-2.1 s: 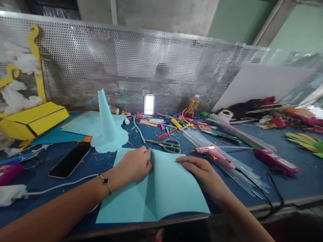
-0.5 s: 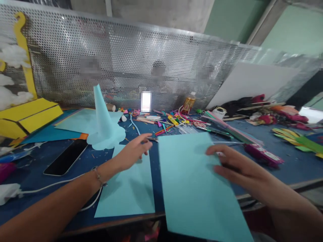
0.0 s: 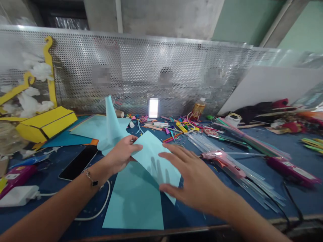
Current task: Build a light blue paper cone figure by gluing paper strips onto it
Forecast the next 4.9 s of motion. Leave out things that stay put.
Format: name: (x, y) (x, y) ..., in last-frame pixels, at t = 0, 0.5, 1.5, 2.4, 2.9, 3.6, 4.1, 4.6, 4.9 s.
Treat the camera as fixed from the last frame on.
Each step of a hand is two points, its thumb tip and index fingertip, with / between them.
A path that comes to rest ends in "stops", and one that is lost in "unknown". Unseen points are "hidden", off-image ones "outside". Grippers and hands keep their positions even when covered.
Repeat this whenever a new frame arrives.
light blue paper piece: (155, 160) (150, 185) (148, 189) (145, 181) (145, 181) (146, 181) (145, 181) (143, 184) (143, 185)
left hand: (147, 146)/(142, 141) (133, 197)/(136, 174) (103, 177)/(110, 178) (137, 176)/(139, 176) (140, 190)/(144, 183) (139, 190)/(143, 183) (141, 182)/(143, 183) (139, 189)/(140, 188) (139, 190)/(140, 186)
right hand: (160, 184)/(158, 155) (166, 208)/(163, 212) (169, 211)/(163, 217) (156, 191)/(148, 184) (156, 186)/(148, 181) (155, 187)/(148, 179) (154, 186)/(148, 178) (154, 203)/(144, 193) (155, 211)/(146, 196)

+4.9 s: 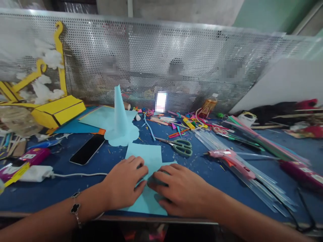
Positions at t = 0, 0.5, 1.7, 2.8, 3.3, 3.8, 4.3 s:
light blue paper piece: (148, 176) (149, 175) (154, 139) (155, 146) (157, 134) (154, 138) (155, 142)
left hand: (144, 180)/(145, 177) (131, 182)/(134, 176) (150, 135)/(146, 141) (154, 142)/(149, 147) (149, 134)/(147, 137) (148, 135)/(146, 137) (147, 141)/(149, 142)
right hand: (159, 201)/(151, 186) (187, 191)/(175, 185) (160, 137)/(159, 138) (160, 144)/(158, 144) (170, 136)/(169, 138) (160, 136)/(158, 132) (156, 140)/(158, 143)

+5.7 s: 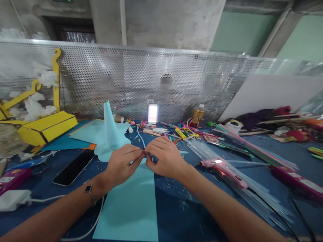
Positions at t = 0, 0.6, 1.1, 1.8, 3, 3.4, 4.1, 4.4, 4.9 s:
light blue paper piece: (145, 155) (148, 140) (143, 140) (147, 137) (147, 141) (142, 154) (150, 142) (145, 139) (143, 141)
left hand: (144, 154)/(146, 155) (126, 136)/(125, 137) (124, 133)/(122, 135) (127, 136)/(123, 137) (132, 143)/(132, 140) (139, 150)/(140, 152) (132, 144)/(135, 142) (127, 139)/(129, 138) (133, 145)/(135, 140)
right hand: (150, 153)/(147, 156) (177, 133)/(176, 134) (169, 143)/(159, 131) (167, 133)/(174, 131) (163, 142)/(161, 135) (149, 152)/(146, 154) (173, 138)/(172, 140) (179, 130)/(177, 131) (152, 142)/(152, 144)

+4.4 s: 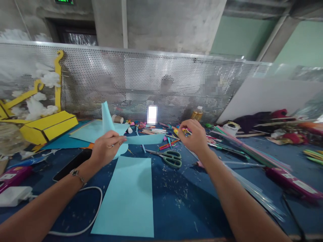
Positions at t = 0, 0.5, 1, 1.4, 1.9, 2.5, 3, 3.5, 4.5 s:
light blue paper piece: (144, 139) (141, 141) (140, 145) (141, 145) (161, 132) (138, 142) (139, 141) (141, 136) (144, 146)
left hand: (126, 139)/(128, 138) (131, 144)/(134, 140) (131, 147)/(133, 149) (130, 146)/(132, 149) (133, 145)/(133, 143) (141, 149)/(143, 146) (139, 152)/(140, 147) (133, 144)/(125, 135) (132, 144)/(136, 146)
right hand: (176, 131)/(175, 132) (150, 142)/(150, 144) (148, 146)/(147, 149) (151, 143)/(149, 146) (169, 130)/(168, 132) (141, 161)/(142, 136) (154, 142)/(151, 135) (158, 140)/(154, 137) (156, 145)/(156, 148)

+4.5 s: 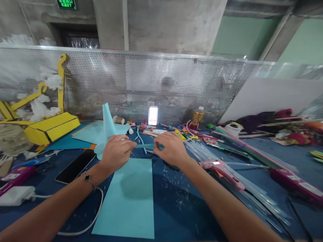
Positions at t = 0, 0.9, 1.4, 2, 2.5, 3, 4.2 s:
light blue paper piece: (145, 147) (143, 153) (146, 141) (141, 146) (143, 142) (141, 148) (148, 181)
left hand: (133, 145)/(137, 146) (137, 151)/(137, 153) (129, 146)/(132, 147) (141, 150)/(143, 143) (143, 153)/(144, 142) (138, 151)/(139, 145) (136, 162)/(142, 155)
right hand: (157, 146)/(156, 148) (148, 149)/(148, 151) (162, 140)/(161, 143) (144, 153)/(146, 143) (136, 166)/(142, 136) (144, 150)/(145, 135) (153, 151)/(151, 146)

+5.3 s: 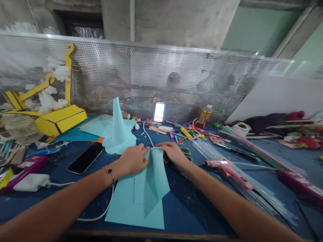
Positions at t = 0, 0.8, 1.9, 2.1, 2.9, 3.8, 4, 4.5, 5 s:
light blue paper piece: (152, 175) (155, 177) (163, 176) (164, 174) (164, 173) (186, 171) (167, 178) (166, 189) (162, 185)
light blue paper strip: hidden hidden (144, 180) (145, 181) (145, 181) (145, 178) (143, 157) stops
left hand: (145, 158)/(149, 148) (147, 157)/(149, 148) (148, 160)/(146, 163) (149, 163)/(147, 161) (154, 181)/(152, 159) (155, 184)/(154, 151) (151, 170)/(162, 149) (153, 190)/(156, 185) (155, 190)/(156, 194)
right hand: (160, 149)/(155, 148) (161, 157)/(160, 156) (167, 163)/(164, 163) (164, 164)/(164, 163) (168, 174)/(165, 174) (189, 166)/(187, 162) (178, 179)/(180, 177) (168, 203)/(168, 193) (173, 193)/(166, 187)

